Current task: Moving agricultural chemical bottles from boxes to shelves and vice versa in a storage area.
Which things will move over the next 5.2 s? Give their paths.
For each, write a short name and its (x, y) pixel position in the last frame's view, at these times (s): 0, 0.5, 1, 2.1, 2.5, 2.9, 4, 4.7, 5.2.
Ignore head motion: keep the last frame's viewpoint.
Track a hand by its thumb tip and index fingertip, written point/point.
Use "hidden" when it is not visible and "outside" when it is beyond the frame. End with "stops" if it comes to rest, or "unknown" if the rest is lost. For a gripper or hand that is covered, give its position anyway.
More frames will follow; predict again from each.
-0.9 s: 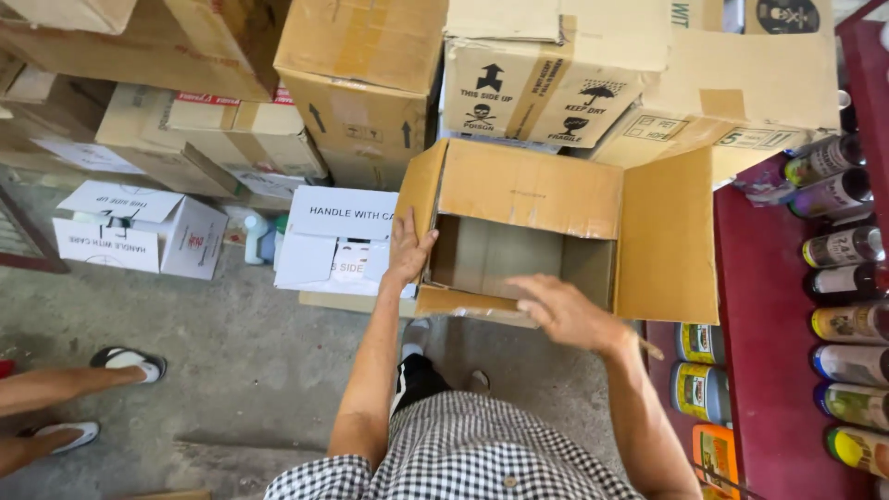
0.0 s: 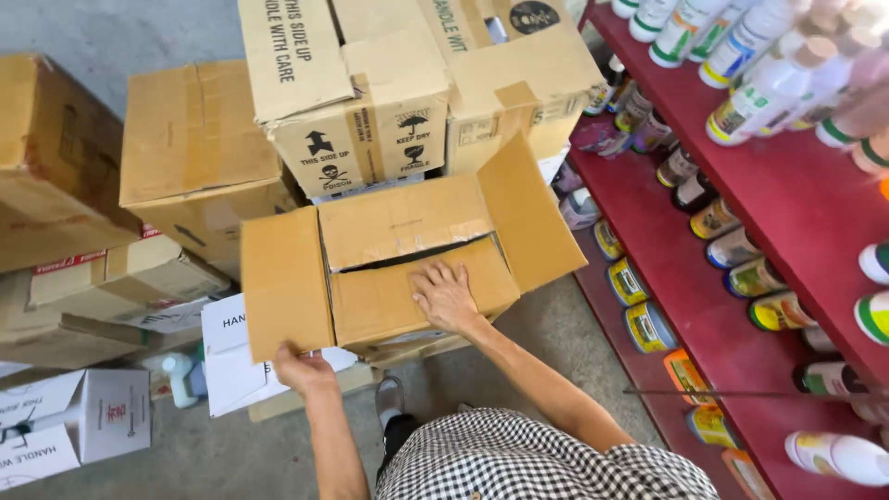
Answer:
brown cardboard box with black arrows: (414, 264) (434, 261) (433, 255) (419, 251) (428, 264) (448, 261) (133, 304) (155, 159) (156, 190)
left hand: (282, 341)/(284, 328) (386, 326)/(382, 306) (390, 325)/(386, 302) (343, 314)/(349, 309) (350, 304)/(369, 307) (354, 297)/(374, 302) (169, 373)/(191, 346) (192, 210)/(228, 205) (349, 320)/(355, 319)
right hand: (417, 302)/(415, 277) (450, 300)/(445, 291) (566, 254)/(549, 254) (488, 258)/(502, 236) (504, 257)/(521, 238) (528, 262)/(548, 258) (164, 200)/(154, 148) (320, 289)/(325, 268) (407, 330)/(426, 306)

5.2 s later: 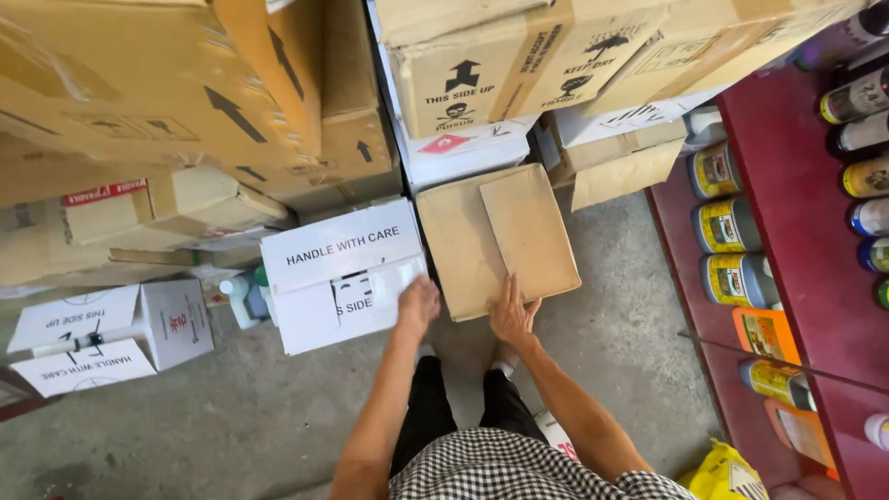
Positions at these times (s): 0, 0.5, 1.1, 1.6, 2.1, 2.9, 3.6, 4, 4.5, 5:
tan cardboard box of bottles: (497, 240) (499, 243) (529, 244) (536, 237) (523, 238) (519, 248) (517, 247) (524, 245) (528, 230) (531, 243)
left hand: (421, 279)/(425, 276) (508, 298)/(499, 290) (581, 282)/(580, 267) (510, 308)/(515, 287) (471, 311)/(443, 292) (493, 325)/(440, 296) (485, 297)/(480, 284) (475, 243)/(485, 239) (435, 187)/(436, 173) (473, 270)/(460, 260)
right hand: (487, 301)/(510, 276) (534, 314)/(560, 289) (580, 296)/(607, 272) (586, 280)/(593, 263) (523, 255)/(525, 239) (539, 311)/(529, 300) (544, 310)/(530, 304) (547, 310)/(536, 304) (548, 278)/(538, 261) (527, 274)/(541, 249)

